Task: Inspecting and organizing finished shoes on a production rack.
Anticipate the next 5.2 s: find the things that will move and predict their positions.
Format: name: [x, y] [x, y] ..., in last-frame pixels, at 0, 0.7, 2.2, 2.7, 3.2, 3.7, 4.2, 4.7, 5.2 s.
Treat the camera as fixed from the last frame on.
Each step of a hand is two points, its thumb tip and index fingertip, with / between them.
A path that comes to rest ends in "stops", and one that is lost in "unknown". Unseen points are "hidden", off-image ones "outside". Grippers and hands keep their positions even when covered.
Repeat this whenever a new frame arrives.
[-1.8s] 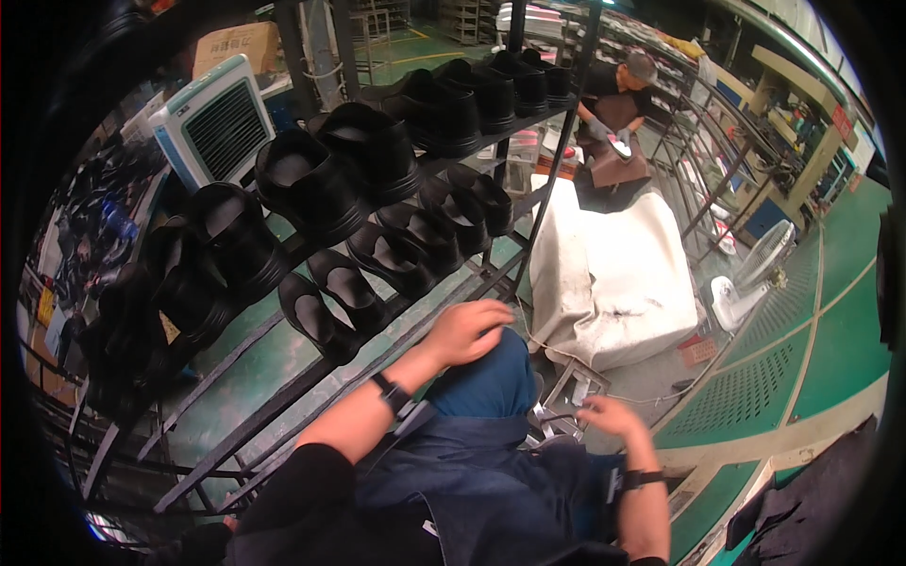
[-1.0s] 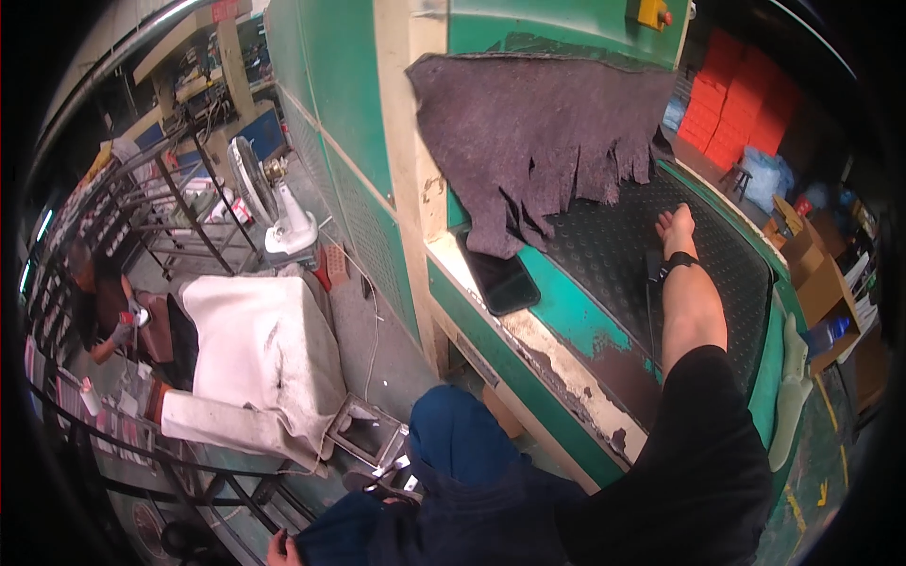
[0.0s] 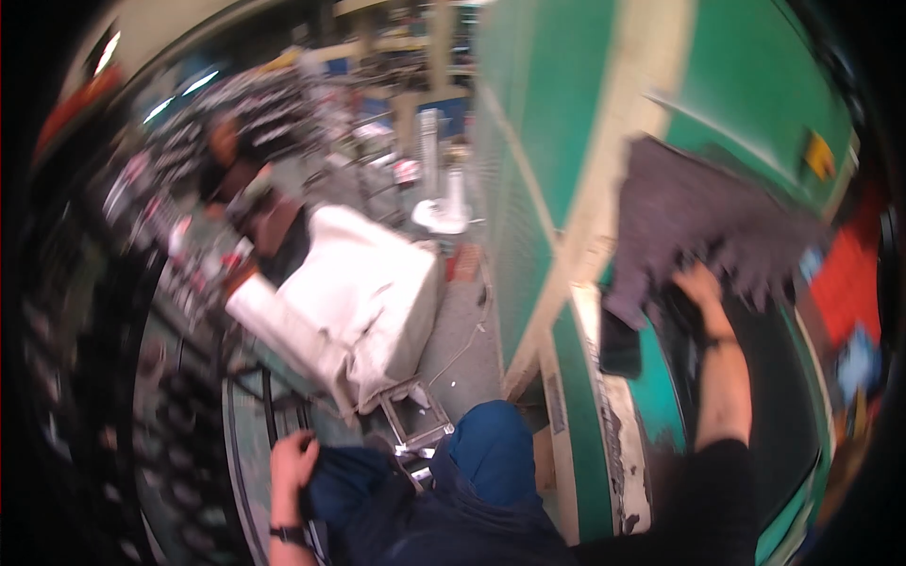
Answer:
black leather shoe: [679, 323] [738, 413] [401, 500] [392, 512] [388, 508] [404, 494] [428, 487] [280, 483] [338, 449]
gray-green shoe last: hidden hidden hidden hidden hidden hidden hidden [313, 304] [258, 415]
left hand: [315, 444]/[310, 435] [483, 516]/[505, 431] [376, 422]/[378, 425] [392, 444]/[404, 442] [389, 443]/[405, 441] [368, 493]/[401, 491] [361, 511]/[373, 474] [279, 548]/[265, 470] [388, 502]/[343, 453]
right hand: [675, 277]/[695, 262] [756, 390]/[725, 347] [390, 431]/[384, 444] [387, 443]/[376, 449] [391, 440]/[380, 449] [405, 389]/[390, 410] [420, 433]/[409, 431] [355, 355]/[341, 362] [361, 428]/[343, 413]

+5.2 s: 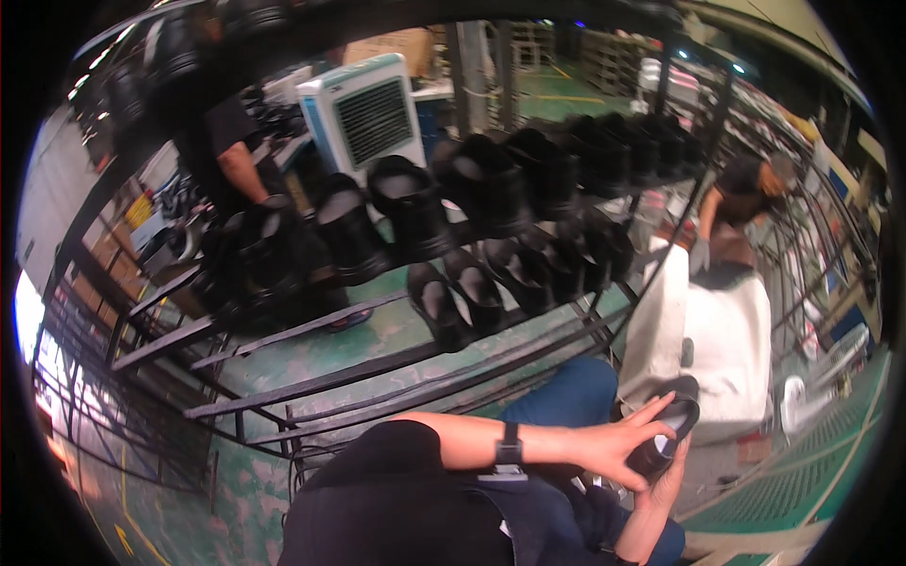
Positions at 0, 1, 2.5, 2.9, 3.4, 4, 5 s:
right hand: [689, 442]/[682, 416] [708, 435]/[703, 409] unknown

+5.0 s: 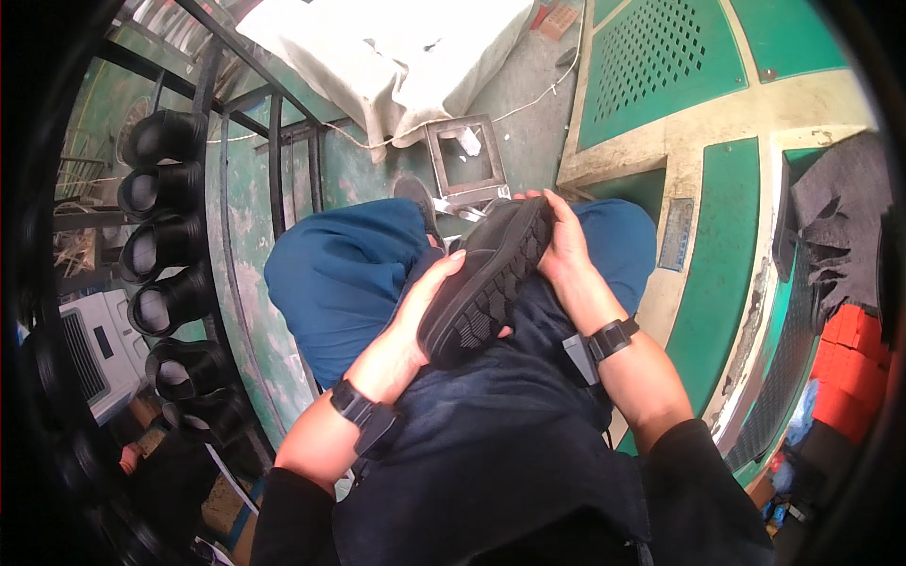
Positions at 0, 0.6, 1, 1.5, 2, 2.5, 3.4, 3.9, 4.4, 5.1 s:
black leather shoe: [488, 280] [468, 298] [452, 317] [470, 334] [475, 292] [538, 329] [368, 261] hidden hidden hidden
left hand: [464, 253]/[506, 258] [450, 176]/[430, 169] [443, 196]/[467, 200] [447, 211]/[483, 214] [437, 293]/[477, 295] [504, 376]/[482, 256] [444, 342]/[366, 299] unknown
right hand: [546, 189]/[530, 193] [481, 189]/[461, 201] [462, 215]/[447, 218] [463, 246]/[453, 246] [524, 165]/[477, 167] [552, 209]/[480, 216] [418, 302]/[399, 188] [661, 175]/[576, 113] [519, 108]/[466, 97] unknown

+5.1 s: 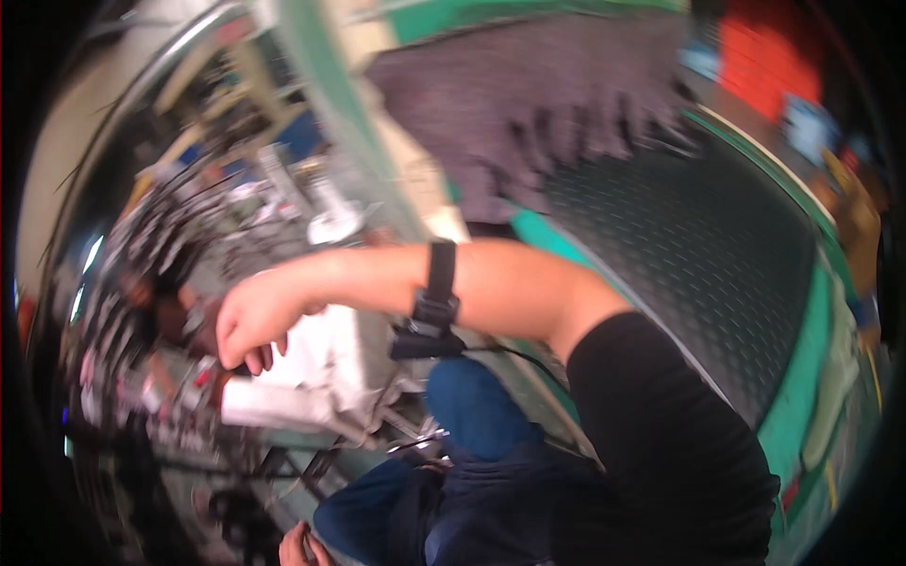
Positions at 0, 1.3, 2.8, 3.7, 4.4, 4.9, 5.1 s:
black leather shoe: [668, 140] hidden [443, 460] [418, 490] [397, 498] [402, 479] [395, 477]
left hand: [310, 539]/[303, 528] [345, 501]/[337, 496] [395, 476]/[404, 462] [364, 433]/[387, 420] [367, 457]/[387, 441] [377, 495]/[403, 477] [371, 494]/[393, 476]

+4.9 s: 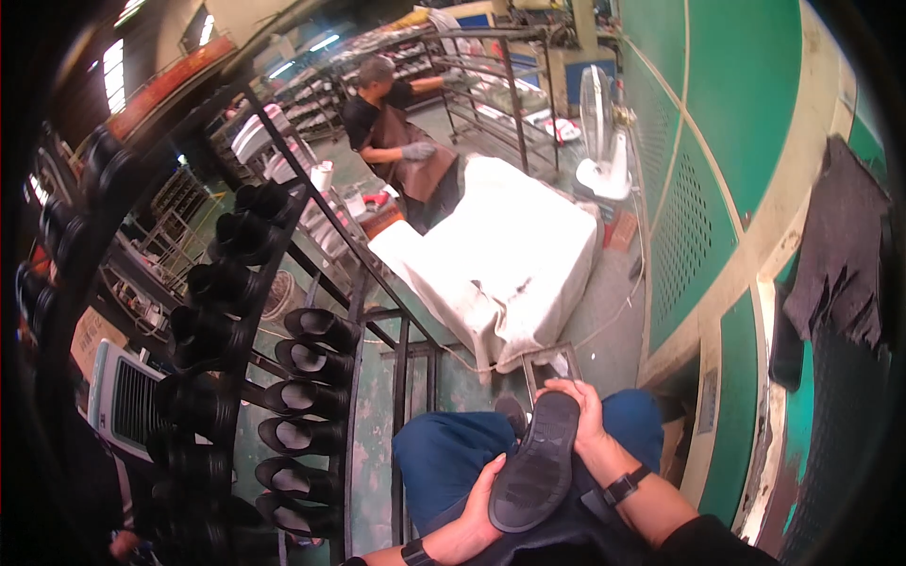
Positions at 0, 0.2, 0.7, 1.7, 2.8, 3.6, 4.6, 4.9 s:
black leather shoe: [537, 461] [532, 455] [538, 461] [418, 479] [282, 560] hidden hidden hidden
left hand: [503, 457]/[536, 458] [499, 453]/[530, 451] [507, 468]/[516, 441] [421, 543]/[353, 480] [329, 565]/[314, 565] [382, 466]/[372, 463] [442, 412]/[428, 416] [438, 409]/[430, 414]
right hand: [580, 377]/[549, 385] [579, 378]/[555, 384] [587, 368]/[561, 369] [491, 402]/[458, 435] [520, 419]/[503, 427] [481, 390]/[470, 391] [810, 243]/[820, 232] [819, 256]/[824, 254]

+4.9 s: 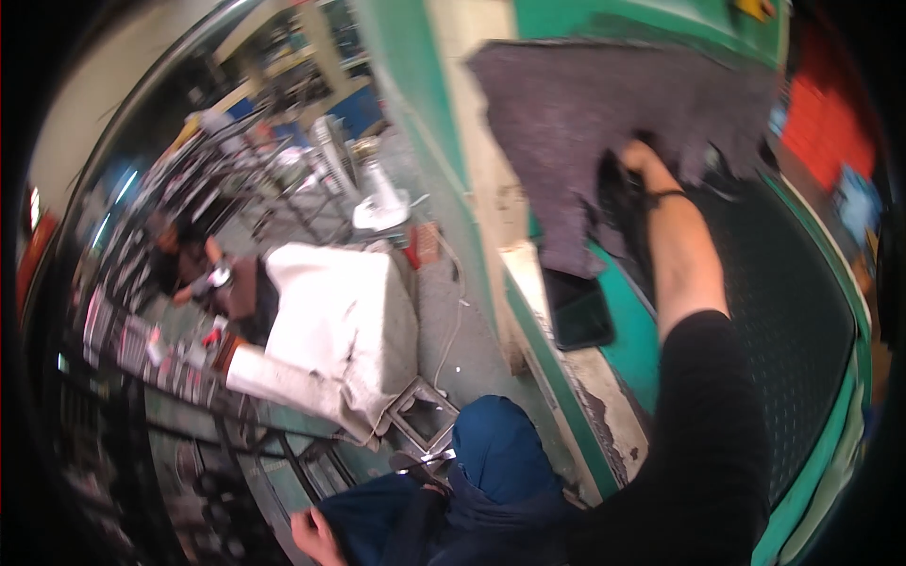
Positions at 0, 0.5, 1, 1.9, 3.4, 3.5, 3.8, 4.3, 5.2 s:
black leather shoe: [623, 198] [681, 258] [741, 340] [451, 505] [420, 532] [419, 533] [418, 537] [424, 508] [459, 480]
gray-green shoe last: hidden [695, 223] [753, 273] [418, 472] hidden hidden hidden hidden [426, 441]
left hand: [314, 509]/[314, 514] [313, 521]/[318, 518] [376, 502]/[381, 492] [410, 505]/[433, 493] [387, 468]/[400, 464] [388, 471]/[400, 466] [384, 474]/[402, 463] [398, 527]/[413, 512] outside/[349, 516]
right hand: [611, 155]/[618, 149] [680, 245]/[691, 229] [750, 297]/[747, 300] [456, 426]/[450, 432] [392, 479]/[389, 489] [391, 482]/[388, 491] [386, 493]/[386, 495] [398, 426]/[384, 445] [409, 430]/[404, 440]

